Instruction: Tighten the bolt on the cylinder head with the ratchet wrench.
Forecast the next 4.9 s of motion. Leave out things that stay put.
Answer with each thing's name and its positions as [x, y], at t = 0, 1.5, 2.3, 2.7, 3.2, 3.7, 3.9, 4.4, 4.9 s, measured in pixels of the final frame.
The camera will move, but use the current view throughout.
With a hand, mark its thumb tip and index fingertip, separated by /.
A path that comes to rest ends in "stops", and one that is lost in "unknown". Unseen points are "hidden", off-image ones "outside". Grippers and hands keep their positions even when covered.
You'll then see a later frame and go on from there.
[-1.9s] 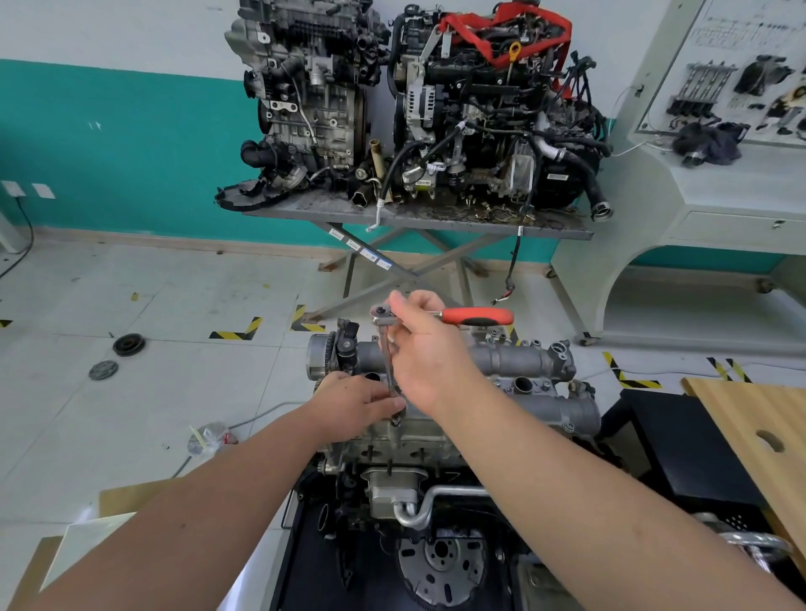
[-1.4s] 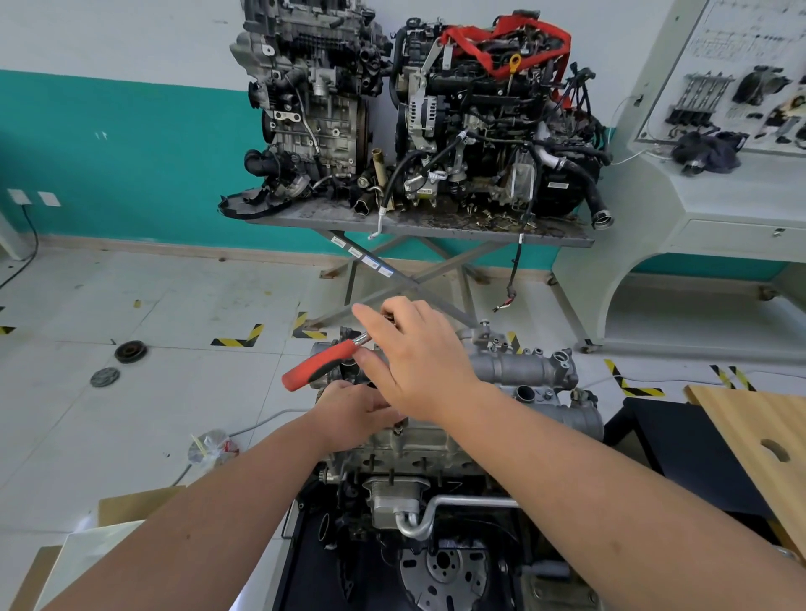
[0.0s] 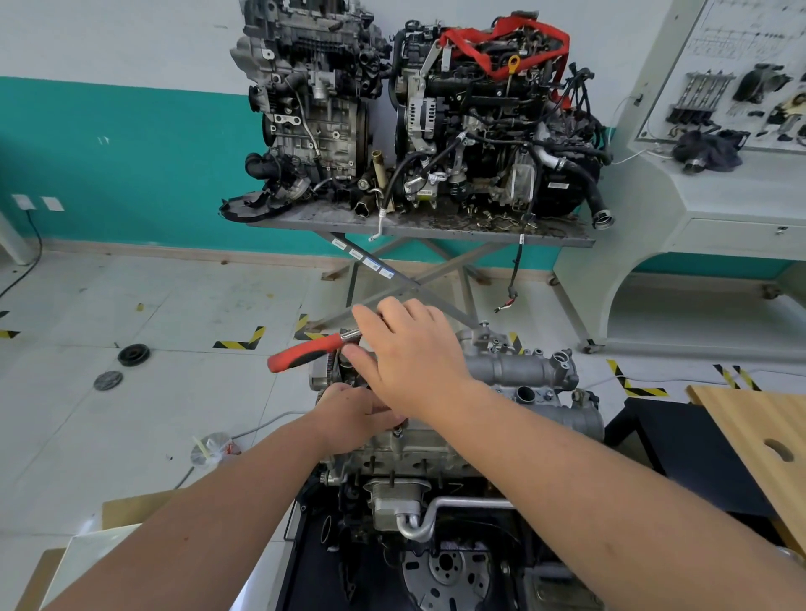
ratchet wrench with red handle and long bit: [335, 343] [350, 348] [445, 320] [399, 365] [356, 312] [451, 317] [444, 331] [337, 338] [393, 303]
left hand: [399, 411]/[387, 433] [403, 409]/[388, 430] [403, 406]/[391, 426] [407, 408]/[404, 403] [405, 402]/[394, 424] [405, 406]/[392, 427] [404, 403]/[389, 429] [402, 405]/[395, 425] [405, 409]/[390, 430]
right hand: [354, 337]/[364, 312] [377, 342]/[374, 303] [392, 306]/[406, 308] [398, 331]/[385, 321] [377, 309]/[392, 332] [390, 311]/[405, 312] [393, 308]/[384, 298] [352, 325]/[380, 324] [380, 317]/[375, 319]

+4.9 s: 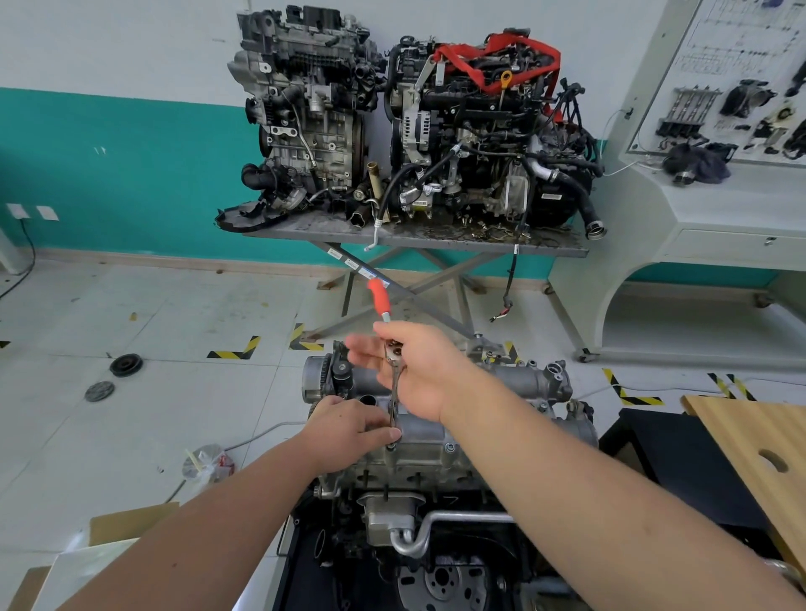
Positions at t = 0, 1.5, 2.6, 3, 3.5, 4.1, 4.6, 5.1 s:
ratchet wrench with red handle and long bit: [385, 316] [336, 361] [391, 396] [404, 390] [339, 356] [419, 320] [347, 396] [359, 317]
left hand: [398, 423]/[383, 444] [393, 421]/[372, 430] [384, 423]/[371, 426] [393, 425]/[386, 439] [397, 425]/[389, 444] [395, 420]/[383, 438] [385, 422]/[379, 427] [396, 423]/[389, 441]
right hand: [372, 330]/[367, 333] [352, 355]/[361, 340] [363, 348]/[365, 367] [370, 346]/[370, 361] [375, 346]/[392, 351] [378, 326]/[380, 330] [363, 364]/[348, 348] [374, 319]/[385, 343]

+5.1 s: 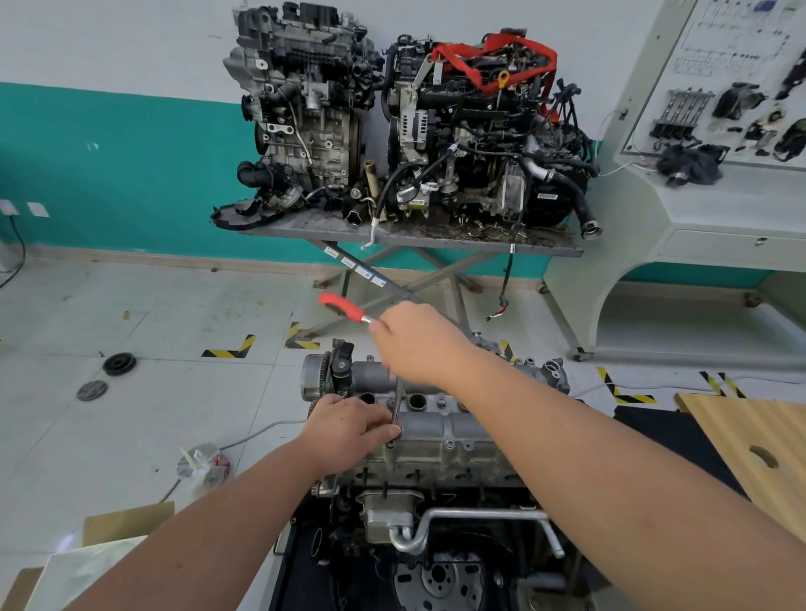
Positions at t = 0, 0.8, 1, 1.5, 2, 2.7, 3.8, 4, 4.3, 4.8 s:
ratchet wrench with red handle and long bit: [360, 315] [346, 383] [331, 353] [399, 316] [386, 389] [372, 315] [343, 368] [346, 337] [404, 319] [432, 367]
left hand: [396, 421]/[389, 439] [397, 423]/[376, 430] [394, 419]/[377, 439] [397, 425]/[381, 442] [387, 418]/[374, 422] [396, 415]/[389, 439] [394, 414]/[382, 440] [397, 416]/[388, 437] [397, 420]/[381, 440] [393, 417]/[371, 441]
right hand: [376, 317]/[386, 340] [365, 354]/[357, 339] [345, 348]/[358, 326] [379, 330]/[375, 334] [379, 353]/[361, 342] [379, 323]/[378, 340] [344, 360]/[381, 340] [362, 337]/[387, 344] [382, 335]/[377, 358] [382, 334]/[376, 317]

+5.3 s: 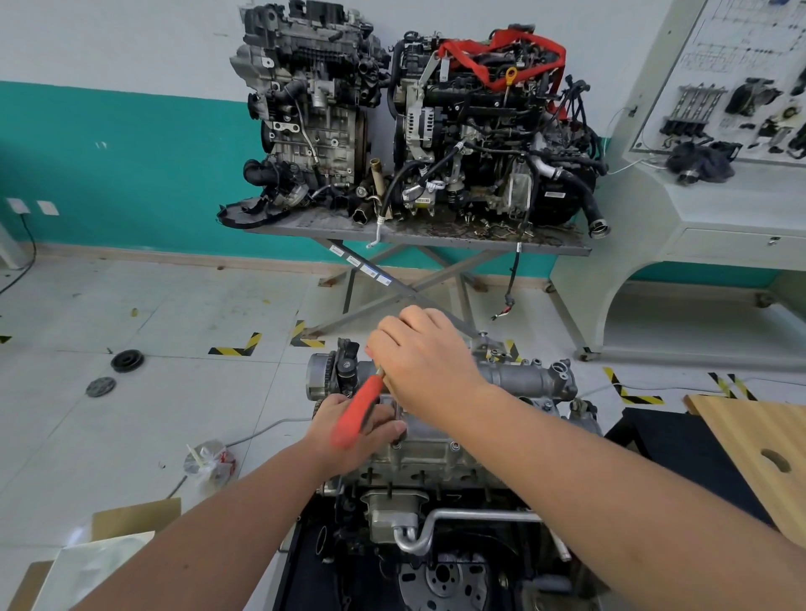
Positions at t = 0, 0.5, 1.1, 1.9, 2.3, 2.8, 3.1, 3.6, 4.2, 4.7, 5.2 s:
ratchet wrench with red handle and long bit: [369, 392] [343, 363] [410, 401] [460, 375] [464, 353] [446, 337] [402, 316] [369, 325] [386, 317] [386, 318] [385, 284]
right hand: [384, 345]/[386, 350] [374, 337]/[379, 337] [394, 345]/[387, 347] [419, 315]/[381, 316] [409, 324]/[392, 326] [386, 327]/[385, 335] [387, 347]/[384, 353] [363, 334]/[366, 345] [376, 326]/[382, 330] [383, 335]/[383, 321] [387, 301]/[383, 292]

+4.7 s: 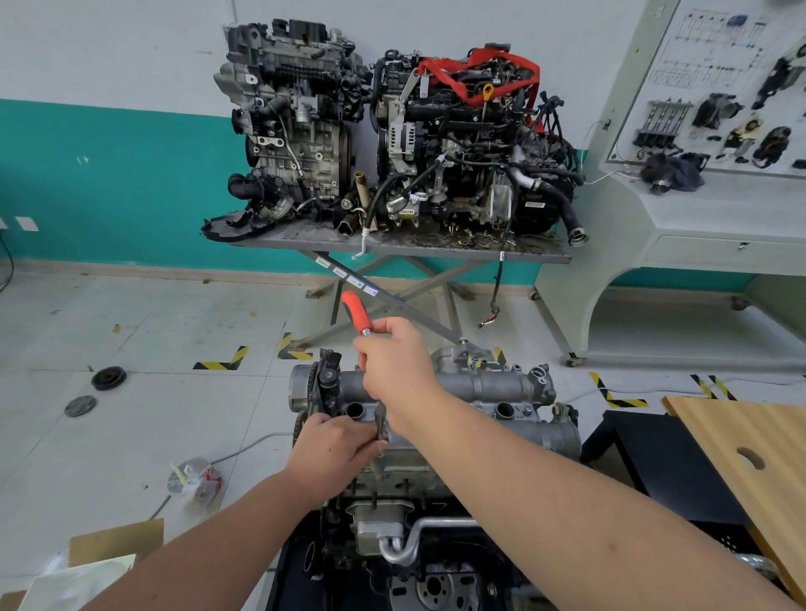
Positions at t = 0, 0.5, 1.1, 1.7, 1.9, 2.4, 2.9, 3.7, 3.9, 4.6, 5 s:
ratchet wrench with red handle and long bit: [364, 328] [363, 294] [435, 256] [495, 229] [490, 237] [482, 245] [482, 247] [479, 247] [483, 246] [521, 269] [495, 306]
left hand: [383, 436]/[369, 450] [385, 417]/[368, 436] [453, 370]/[439, 380] [498, 332]/[486, 338] [493, 339]/[482, 342] [487, 339]/[478, 344] [490, 340]/[479, 346] [487, 339]/[476, 347] [487, 339]/[475, 347] [476, 343]/[474, 343] [460, 339]/[458, 339]
right hand: [361, 344]/[361, 330] [364, 310]/[359, 302] [442, 264]/[440, 257] [496, 234]/[494, 233] [493, 241]/[489, 240] [486, 250]/[483, 248] [488, 251]/[484, 250] [486, 251]/[482, 250] [490, 251]/[485, 251] [489, 260]/[507, 261] [476, 284]/[465, 274]

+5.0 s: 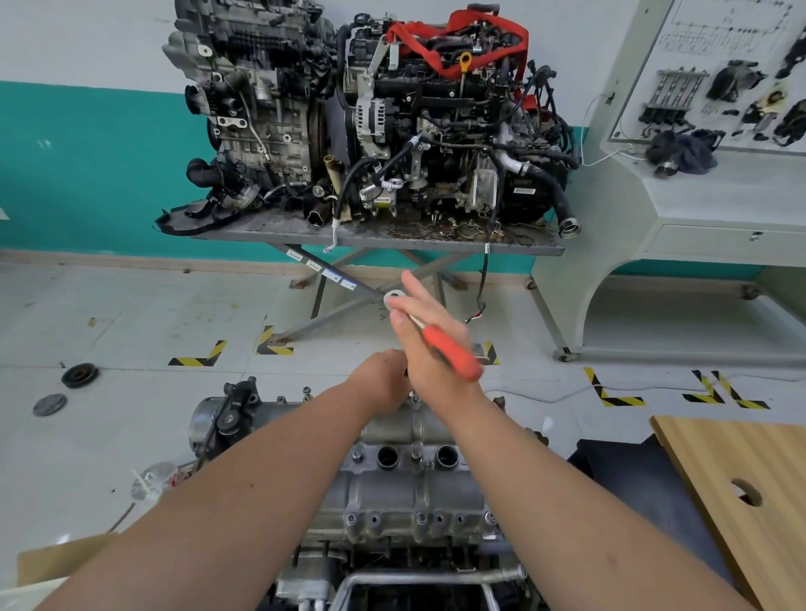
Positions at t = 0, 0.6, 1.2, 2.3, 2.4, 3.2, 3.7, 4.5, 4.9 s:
ratchet wrench with red handle and long bit: [431, 335] [357, 305] [427, 272] [441, 347] [419, 329] [470, 292] [460, 344] [418, 272] [466, 332]
left hand: [396, 370]/[397, 367] [413, 368]/[426, 336] [434, 285]/[432, 296] [461, 302]/[459, 317] [452, 289]/[472, 301] [466, 309]/[454, 302] [478, 305]/[458, 319] [421, 300]/[423, 307] [470, 313]/[438, 325]
right hand: [394, 316]/[377, 305] [374, 306]/[388, 285] [412, 309]/[405, 298] [418, 441]/[431, 408] [418, 443]/[431, 413] stops

